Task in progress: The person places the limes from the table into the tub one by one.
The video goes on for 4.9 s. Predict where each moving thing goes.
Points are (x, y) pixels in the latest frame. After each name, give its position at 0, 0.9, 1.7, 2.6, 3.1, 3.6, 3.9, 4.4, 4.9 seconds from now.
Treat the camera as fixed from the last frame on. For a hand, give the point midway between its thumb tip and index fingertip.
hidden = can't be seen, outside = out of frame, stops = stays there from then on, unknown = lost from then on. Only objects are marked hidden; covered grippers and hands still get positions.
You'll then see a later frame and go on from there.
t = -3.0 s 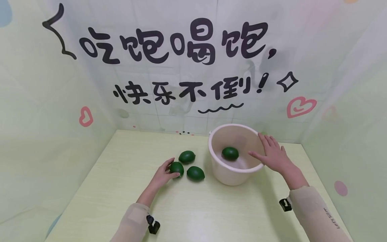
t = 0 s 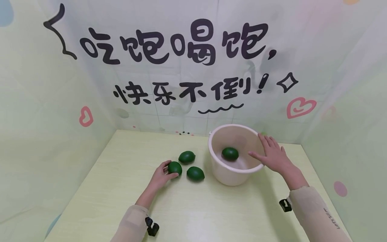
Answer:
green lime: (175, 169) (175, 168) (176, 166) (178, 164) (179, 164) (179, 163) (180, 163) stops

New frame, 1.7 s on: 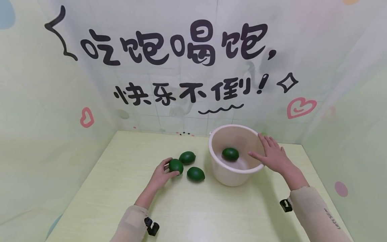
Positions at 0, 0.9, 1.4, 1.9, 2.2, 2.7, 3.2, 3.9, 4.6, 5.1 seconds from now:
green lime: (176, 167) (178, 165) (179, 164) (180, 163) (180, 163) (181, 162) (181, 160) (182, 159) (184, 157) (185, 157)

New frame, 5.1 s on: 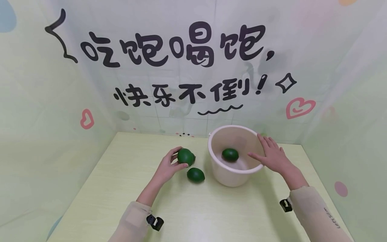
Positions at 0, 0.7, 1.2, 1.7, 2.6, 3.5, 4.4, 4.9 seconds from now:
green lime: (185, 157) (187, 157) (188, 156) (190, 156) (194, 152) (197, 151) (204, 148) (209, 147)
left hand: (179, 155) (181, 155) (182, 155) (184, 154) (188, 150) (192, 148) (198, 146) (203, 145)

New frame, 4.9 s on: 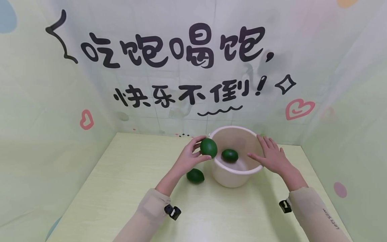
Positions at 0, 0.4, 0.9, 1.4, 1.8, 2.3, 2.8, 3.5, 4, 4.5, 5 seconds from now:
green lime: (209, 148) (212, 148) (215, 147) (218, 147) (220, 147) (222, 147) (223, 147) (241, 166) stops
left hand: (203, 146) (207, 145) (210, 145) (213, 145) (215, 145) (216, 144) (218, 144) (215, 141) (205, 143) (193, 150) (187, 161)

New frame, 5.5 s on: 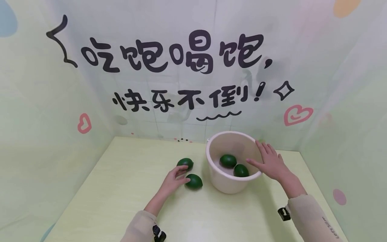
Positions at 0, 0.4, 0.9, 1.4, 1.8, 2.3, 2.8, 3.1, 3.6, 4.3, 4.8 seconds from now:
green lime: (193, 182) (193, 182) (193, 182) (193, 182) (194, 182) (193, 181) (193, 178) (192, 175) (192, 170) (192, 163) (195, 156)
left hand: (183, 172) (183, 175) (185, 177) (186, 178) (187, 180) (186, 179) (185, 175) (184, 173) (184, 168) (183, 161) (186, 155)

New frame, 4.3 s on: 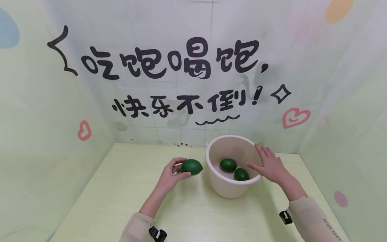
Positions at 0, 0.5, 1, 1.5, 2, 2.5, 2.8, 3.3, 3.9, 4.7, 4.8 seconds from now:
green lime: (192, 167) (195, 160) (204, 156) (213, 156) (217, 156) (235, 178) hidden hidden hidden hidden hidden
left hand: (183, 166) (186, 159) (194, 155) (203, 154) (207, 153) (200, 151) (186, 153) (176, 157) (173, 163) (177, 169) (178, 169)

